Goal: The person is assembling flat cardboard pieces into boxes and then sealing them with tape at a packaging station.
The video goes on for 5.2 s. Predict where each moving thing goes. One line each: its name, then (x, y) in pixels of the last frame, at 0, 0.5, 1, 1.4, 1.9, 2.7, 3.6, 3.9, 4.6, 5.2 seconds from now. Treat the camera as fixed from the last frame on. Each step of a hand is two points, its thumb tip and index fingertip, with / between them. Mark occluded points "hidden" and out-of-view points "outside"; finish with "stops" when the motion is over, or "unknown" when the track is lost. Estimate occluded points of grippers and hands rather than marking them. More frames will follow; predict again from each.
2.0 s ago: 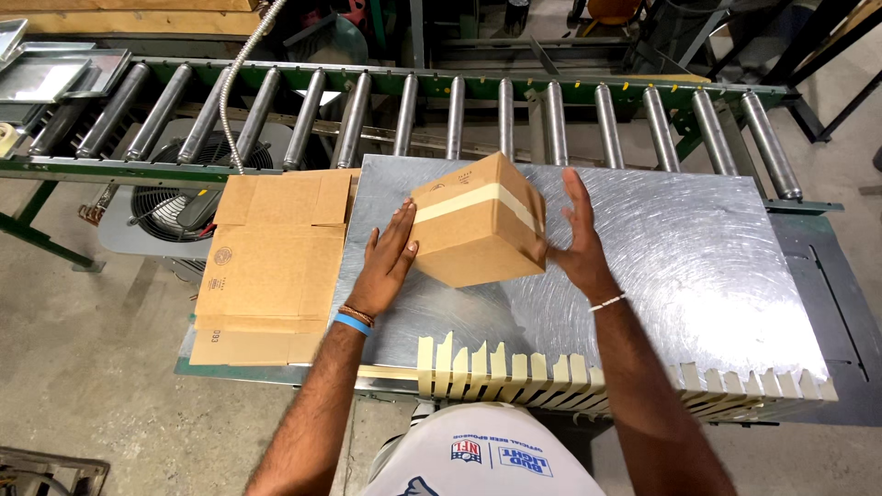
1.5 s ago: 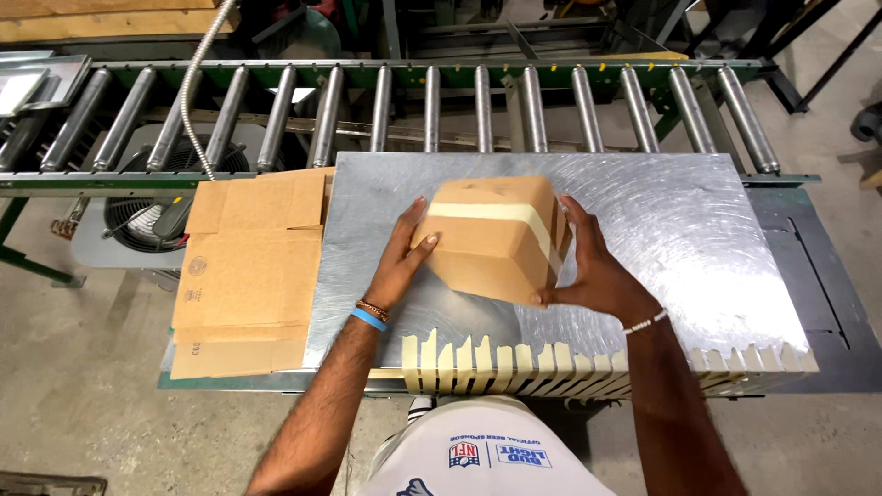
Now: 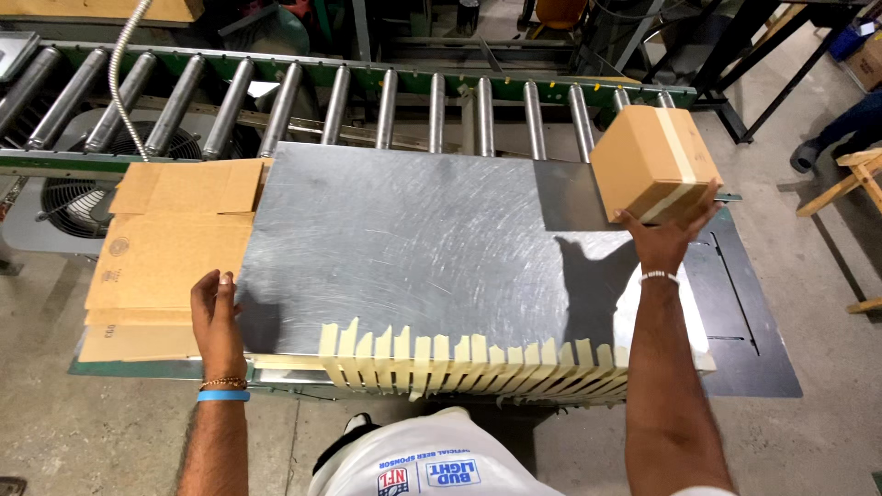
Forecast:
cardboard box with round stamp: (176, 241) (176, 241) (191, 241) (198, 238) (142, 200) (409, 233) (416, 204) (418, 205) (428, 203) (428, 199)
left hand: (226, 277)/(217, 272) (179, 255)/(160, 252) (195, 285)/(121, 276) (162, 270)/(103, 267) (26, 245)/(27, 256) (343, 208)/(333, 192) (402, 209)/(339, 158) (358, 178)/(332, 184) (378, 182)/(349, 138) (403, 180)/(404, 175)
right hand: (616, 212)/(720, 174) (510, 254)/(592, 214) (462, 268)/(522, 242) (450, 273)/(502, 250) (466, 268)/(502, 251) (483, 229)/(500, 196) (498, 186)/(486, 149) (494, 153)/(497, 130) (485, 168)/(453, 130) (479, 165)/(454, 107)

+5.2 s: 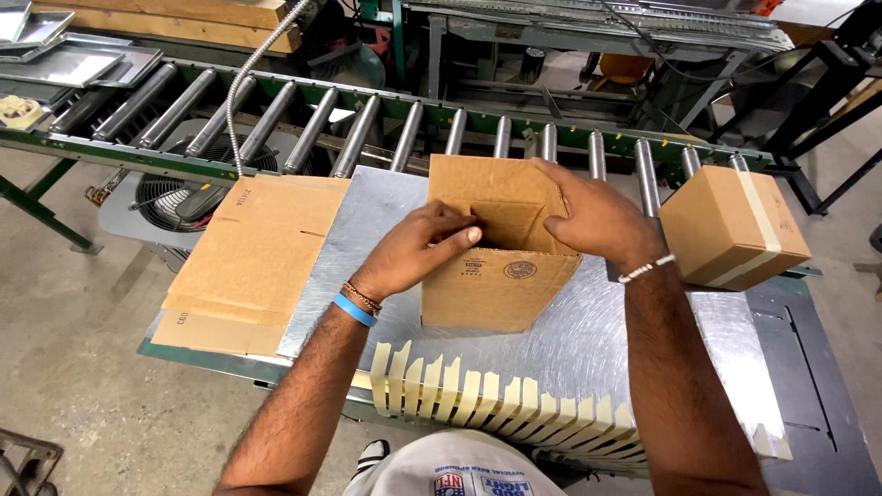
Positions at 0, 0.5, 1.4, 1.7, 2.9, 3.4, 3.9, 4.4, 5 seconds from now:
cardboard box with round stamp: (496, 248) (496, 250) (485, 261) stops
masking tape strip: (379, 376) (379, 376) (379, 376) (379, 376) (384, 386) (383, 377) (379, 389) (366, 440) (369, 413)
left hand: (482, 231)/(477, 223) (483, 254)/(460, 183) (460, 238)/(455, 220) (467, 254)/(464, 221) (384, 366)/(387, 350) (384, 350)/(384, 347) (369, 384)/(367, 387) (346, 464)/(343, 478) (380, 425)/(370, 408)
right hand: (552, 222)/(532, 163) (558, 223)/(545, 195) (516, 249)/(514, 226) (516, 259)/(506, 219) (516, 263)/(507, 228) (516, 262)/(508, 229) (518, 262)/(509, 228) (501, 262)/(508, 228) (500, 266)/(494, 241)

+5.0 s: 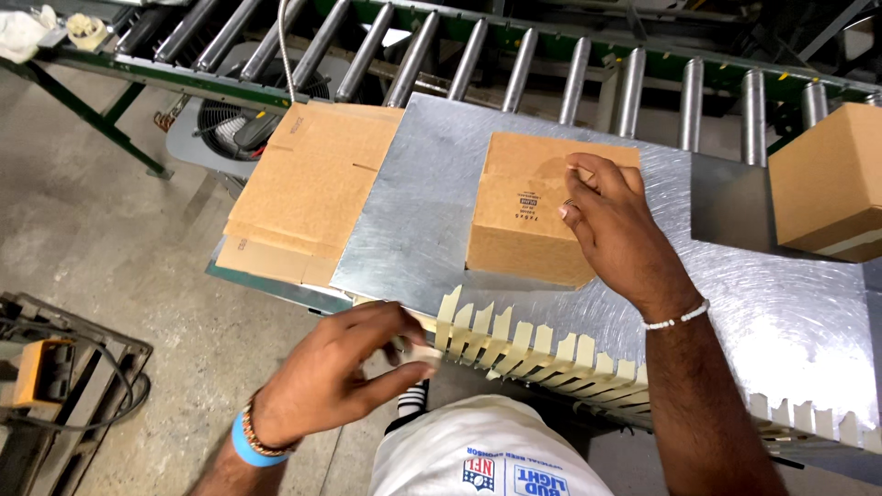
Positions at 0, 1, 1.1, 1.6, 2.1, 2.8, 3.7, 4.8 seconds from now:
masking tape strip: (418, 355) (575, 181) (569, 186) (563, 192) (561, 188) (560, 193) (583, 181) (585, 185)
left hand: (428, 368)/(418, 350) (527, 116)/(505, 102) (502, 117)/(478, 103) (464, 159)/(453, 162) (462, 157)/(453, 165) (467, 169)/(449, 173) (505, 199)/(505, 158) (510, 201)/(508, 161)
right hand: (567, 211)/(563, 182) (575, 189)/(570, 208) (572, 193)/(569, 211) (585, 183)/(585, 208) (587, 184)/(592, 210) (581, 190)/(594, 213) (637, 187)/(650, 190) (641, 193)/(649, 193)

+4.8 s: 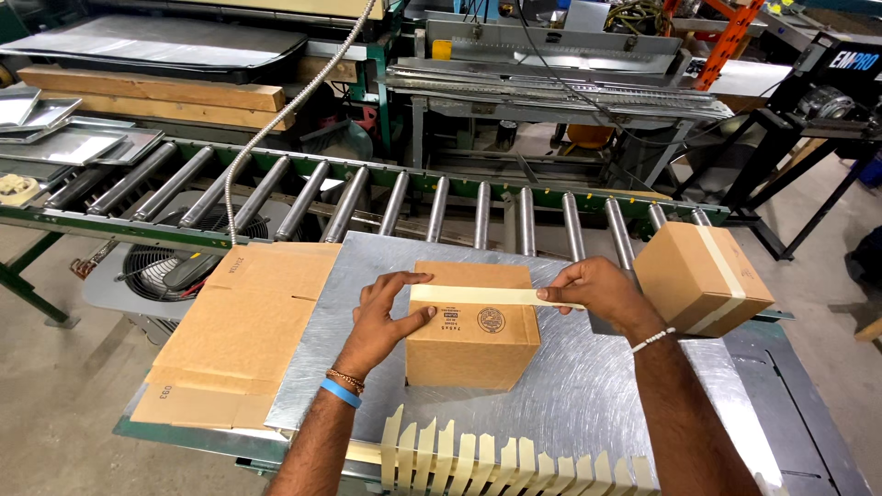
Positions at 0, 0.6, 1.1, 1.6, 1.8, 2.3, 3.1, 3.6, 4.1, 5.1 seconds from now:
masking tape strip: (489, 295) (486, 297) (466, 297) (477, 297) (474, 294) (499, 265) (488, 289) (481, 294) (454, 291) (475, 295)
left hand: (434, 313)/(429, 280) (432, 311)/(426, 277) (544, 360)/(525, 303) (434, 322)/(427, 275) (431, 317)/(423, 273) (433, 316)/(423, 278) (432, 313)/(424, 276) (432, 314)/(424, 273) (526, 346)/(516, 297) (437, 319)/(419, 279)
right hand: (540, 296)/(547, 296) (531, 299)/(535, 305) (526, 299)/(537, 315) (536, 300)/(537, 302) (548, 303)/(549, 307) (585, 238)/(591, 255) (577, 290)/(576, 298) (563, 308)/(565, 317) (521, 317)/(520, 323) (514, 344)/(504, 353)

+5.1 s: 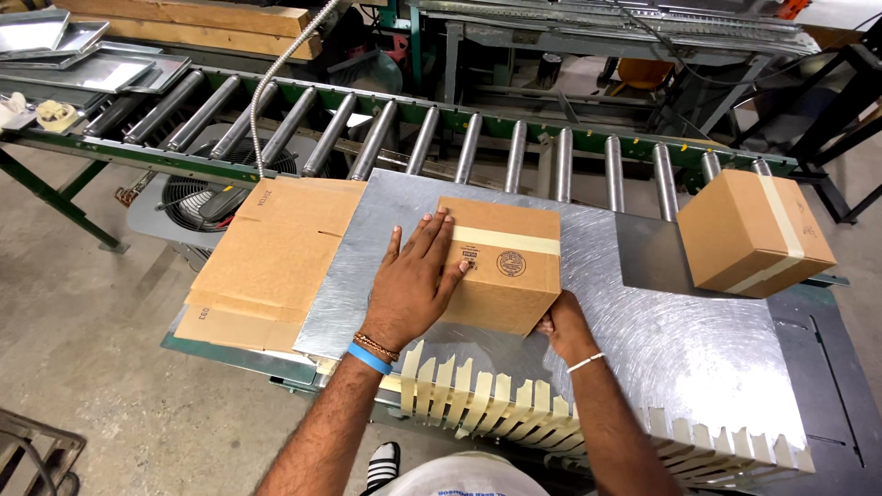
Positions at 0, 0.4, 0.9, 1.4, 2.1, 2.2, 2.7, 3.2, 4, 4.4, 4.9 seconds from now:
cardboard box with round stamp: (496, 262) (496, 263) (491, 262) (492, 265) (477, 282) stops
left hand: (468, 263)/(451, 221) (466, 265)/(451, 221) (458, 260)/(432, 211) (455, 263)/(428, 219) (396, 269)/(404, 279) (409, 273)/(407, 265) (416, 268)/(417, 243) (445, 277)/(445, 277) (449, 268)/(445, 243) (412, 328)/(410, 322) (422, 345)/(424, 339)
right hand: (542, 293)/(531, 302) (536, 300)/(528, 311) (540, 283)/(528, 291) (577, 254)/(549, 254) (570, 332)/(551, 314) (553, 323)/(558, 315) (535, 280)/(520, 242) (486, 249)/(480, 237) (499, 286)/(515, 258) stops

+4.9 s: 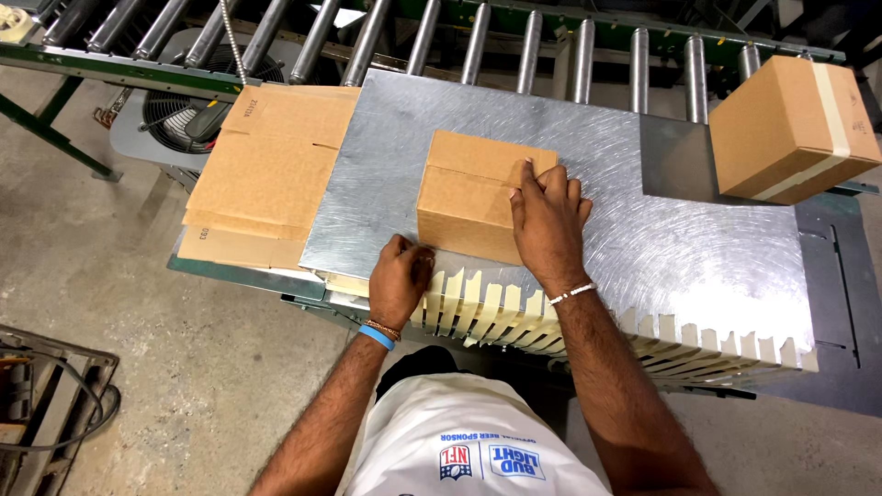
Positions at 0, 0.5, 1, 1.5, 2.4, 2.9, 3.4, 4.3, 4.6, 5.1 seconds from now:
masking tape strip: (419, 299) (416, 304) (407, 342) (442, 327) (478, 176) (466, 173) (473, 176) (495, 177) stops
left hand: (429, 263)/(430, 257) (405, 301)/(405, 307) (394, 369)/(394, 372) (449, 306)/(440, 289) (419, 136)/(403, 126) (417, 165)/(397, 162) (430, 172)/(409, 179) (450, 192)/(449, 157) stops
right hand: (513, 196)/(525, 169) (512, 196)/(526, 168) (515, 199)/(524, 165) (514, 199)/(502, 166) (502, 194)/(520, 206) (518, 173)/(533, 188) (512, 172)/(523, 184) (550, 196)/(564, 197) stops

